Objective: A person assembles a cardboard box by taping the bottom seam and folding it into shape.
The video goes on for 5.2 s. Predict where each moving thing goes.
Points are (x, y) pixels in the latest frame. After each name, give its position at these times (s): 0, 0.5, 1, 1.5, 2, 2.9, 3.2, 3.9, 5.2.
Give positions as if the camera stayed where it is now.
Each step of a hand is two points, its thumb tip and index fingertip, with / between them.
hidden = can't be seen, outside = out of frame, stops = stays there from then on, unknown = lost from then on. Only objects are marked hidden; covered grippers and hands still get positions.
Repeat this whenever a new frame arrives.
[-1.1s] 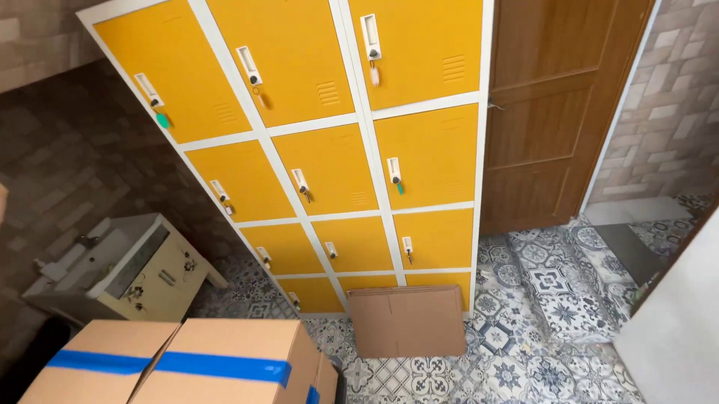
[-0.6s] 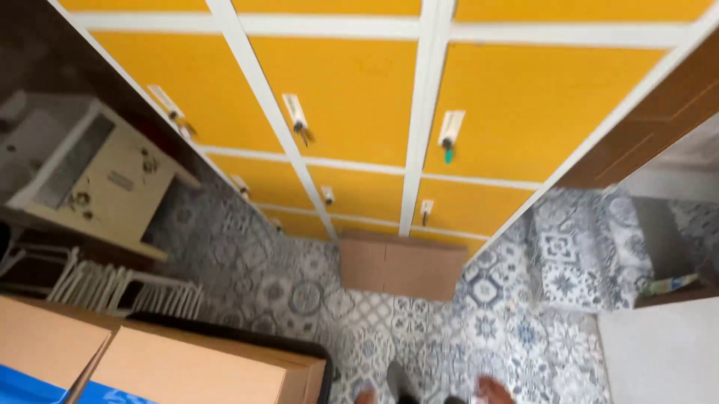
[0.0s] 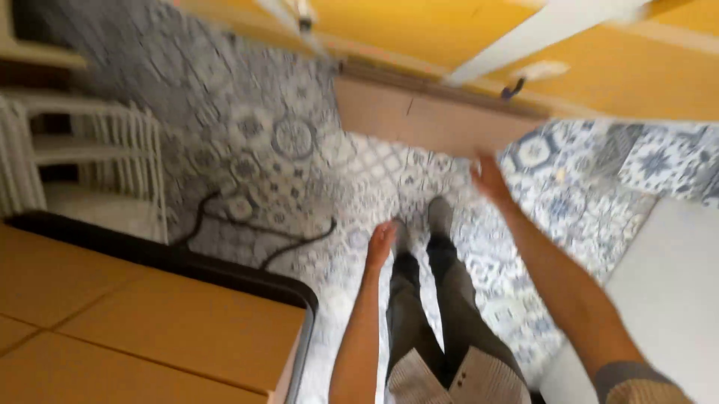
flattened brown cardboard box: (433, 120) (434, 115) (430, 139) (460, 159) (444, 138) (348, 402) outside outside outside
left hand: (394, 227)/(392, 224) (396, 254)/(399, 253) (402, 264)/(406, 261) (393, 272)/(397, 268) (385, 287)/(356, 268) outside outside outside outside
right hand: (474, 169)/(477, 155) (453, 124)/(454, 95) (444, 146)/(447, 141) (528, 174)/(533, 166) (677, 210)/(652, 186) outside/(337, 357) outside outside outside

